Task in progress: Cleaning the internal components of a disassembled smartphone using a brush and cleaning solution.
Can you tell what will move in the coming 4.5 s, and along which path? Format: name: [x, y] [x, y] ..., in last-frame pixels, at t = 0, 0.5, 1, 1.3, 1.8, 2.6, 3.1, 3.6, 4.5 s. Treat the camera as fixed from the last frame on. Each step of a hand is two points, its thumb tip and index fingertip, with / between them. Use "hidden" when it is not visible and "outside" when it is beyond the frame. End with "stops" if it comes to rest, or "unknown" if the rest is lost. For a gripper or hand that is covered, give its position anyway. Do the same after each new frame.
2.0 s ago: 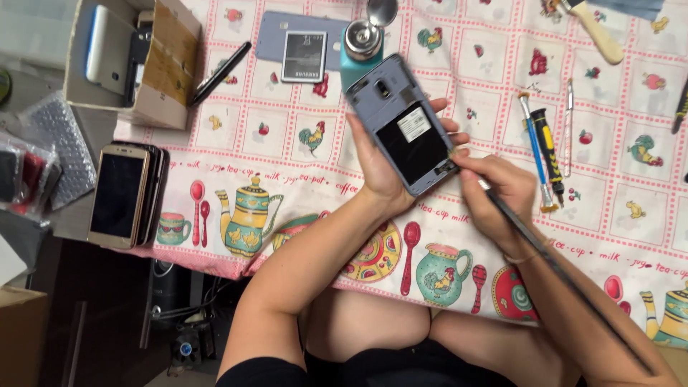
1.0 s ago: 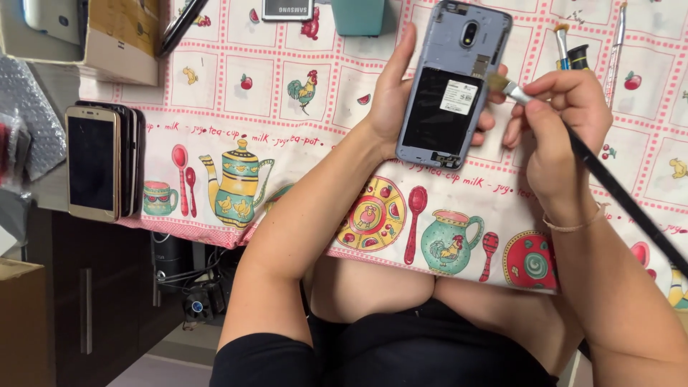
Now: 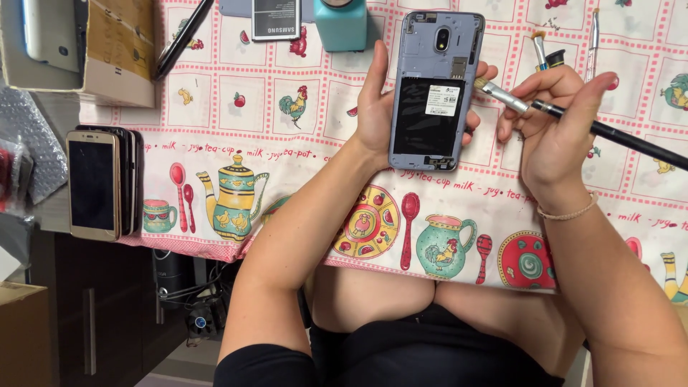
blue-gray smartphone without back cover: [436, 91] [435, 91] [438, 93] [437, 93] [440, 96] [430, 101] [437, 108] stops
long black-handled paintbrush: [595, 128] [593, 127] [595, 129] [595, 129] [598, 144] [557, 169] [514, 196] [524, 186] [528, 188]
left hand: [379, 44]/[482, 67] [375, 45]/[480, 63] [376, 47]/[483, 60] [374, 49]/[482, 62] [405, 66]/[478, 73] [421, 54]/[482, 98] [434, 62]/[468, 119] [442, 55]/[469, 109] [439, 64]/[481, 113]
right hand: [609, 78]/[519, 98] [581, 72]/[517, 91] [578, 69]/[519, 88] [580, 69]/[516, 84] [536, 80]/[542, 95] [521, 107]/[519, 93] [456, 149]/[450, 132] [470, 138]/[458, 120] [467, 125]/[471, 109]

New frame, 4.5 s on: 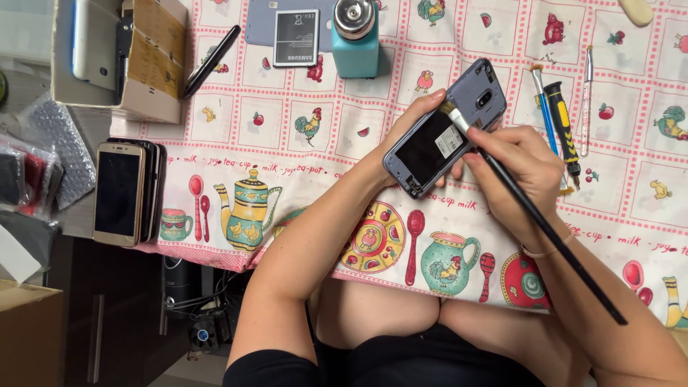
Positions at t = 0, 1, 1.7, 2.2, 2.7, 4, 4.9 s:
blue-gray smartphone without back cover: [445, 128] [450, 135] [430, 116] [434, 115] [436, 120] [441, 126] [442, 127]
long black-handled paintbrush: [528, 207] [561, 179] [569, 199] [572, 202] [548, 193] [543, 186] [528, 224]
left hand: [444, 92]/[483, 137] [450, 105]/[478, 143] [414, 79]/[484, 96] [425, 76]/[490, 103] [429, 77]/[472, 107] [437, 79]/[468, 132] [436, 89]/[490, 123]
right hand: [470, 148]/[474, 133] [485, 158]/[468, 177] [500, 142]/[484, 138] [520, 137]/[505, 132] [502, 135]/[498, 127] [514, 136]/[500, 120] [473, 202]/[451, 194]

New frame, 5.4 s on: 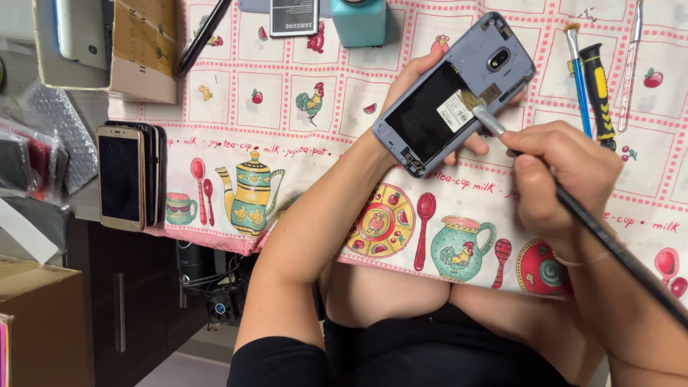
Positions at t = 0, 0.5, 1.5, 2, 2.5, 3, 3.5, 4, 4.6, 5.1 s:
blue-gray smartphone without back cover: [455, 95] [452, 95] [469, 92] [450, 77] [450, 76] [443, 77] [442, 78] [453, 81] [468, 91] [469, 90]
long black-handled paintbrush: [576, 210] [606, 188] [548, 219] [605, 190] [604, 154] [603, 123] [573, 159] [593, 122] [553, 169] [556, 151]
left hand: [441, 46]/[512, 77] [439, 46]/[510, 75] [450, 53]/[504, 89] [416, 53]/[494, 45] [406, 40]/[494, 44] [401, 52]/[483, 32] [398, 47]/[484, 33] [415, 42]/[497, 55] [437, 48]/[480, 85] [440, 49]/[484, 86]
right hand: [526, 155]/[506, 143] [569, 157]/[541, 135] [486, 177]/[466, 162] [547, 159]/[524, 159] unknown

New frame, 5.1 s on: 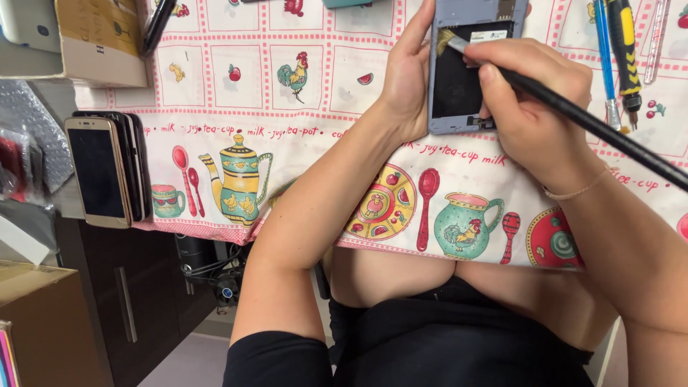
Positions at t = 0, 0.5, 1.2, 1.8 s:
long black-handled paintbrush: [575, 114] [560, 56] [572, 73] [620, 62]
left hand: outside/[489, 41] [434, 4]/[499, 32] [437, 8]/[489, 36] [422, 0]/[506, 17]
right hand: [488, 65]/[471, 57] [480, 80]/[475, 94] [493, 78]/[485, 88] [558, 43]/[540, 45]

